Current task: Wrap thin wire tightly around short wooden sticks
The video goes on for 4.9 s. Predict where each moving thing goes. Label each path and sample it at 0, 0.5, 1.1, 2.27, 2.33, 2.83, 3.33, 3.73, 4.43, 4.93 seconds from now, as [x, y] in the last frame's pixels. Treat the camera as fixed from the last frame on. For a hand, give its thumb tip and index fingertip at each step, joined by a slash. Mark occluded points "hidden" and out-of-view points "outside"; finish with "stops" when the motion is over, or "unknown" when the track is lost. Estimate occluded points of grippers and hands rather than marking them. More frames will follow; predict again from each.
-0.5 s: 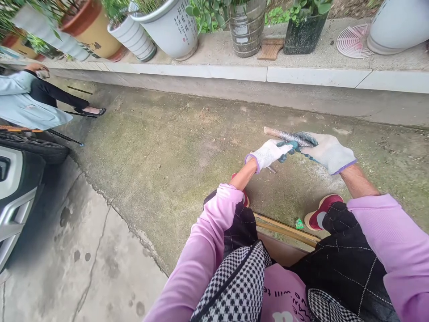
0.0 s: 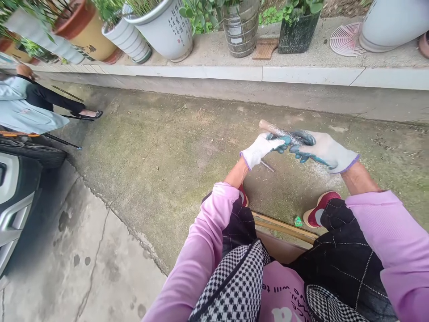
wire-wrapped wooden stick: [283, 135] [293, 130] [285, 159] [289, 161] [288, 163] [292, 146] [299, 130] [289, 160] [291, 145] [298, 129]
thin short rod of silver wire: [267, 165] [272, 165] [269, 166] [273, 168] [272, 168] [274, 167] [278, 171] [281, 170] [280, 168] [282, 175]
left hand: [298, 139]/[285, 142] [283, 153]/[290, 154] [278, 150]/[279, 149] [273, 154]/[273, 159] [274, 154]/[275, 159] [285, 153]/[291, 154] [286, 160]/[286, 163] [275, 152]/[276, 155] [282, 155]/[286, 158] [293, 164]/[294, 169]
right hand: [288, 150]/[283, 141] [296, 144]/[294, 132] [295, 171]/[284, 162] [302, 170]/[295, 167] [302, 172]/[293, 169] [301, 165]/[301, 159] [305, 144]/[308, 143] [298, 169]/[298, 168] [296, 161]/[294, 152] [298, 146]/[303, 142]

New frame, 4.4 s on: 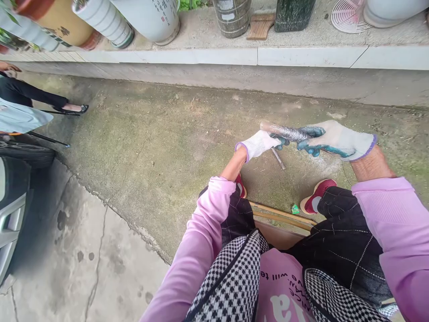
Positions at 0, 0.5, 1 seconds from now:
wire-wrapped wooden stick: [288, 133] [295, 116] [288, 152]
left hand: [279, 144]/[284, 148] [290, 154]/[292, 159] [273, 148]/[272, 151]
right hand: [294, 150]/[291, 141] [296, 135]/[301, 130] [295, 161]/[296, 158]

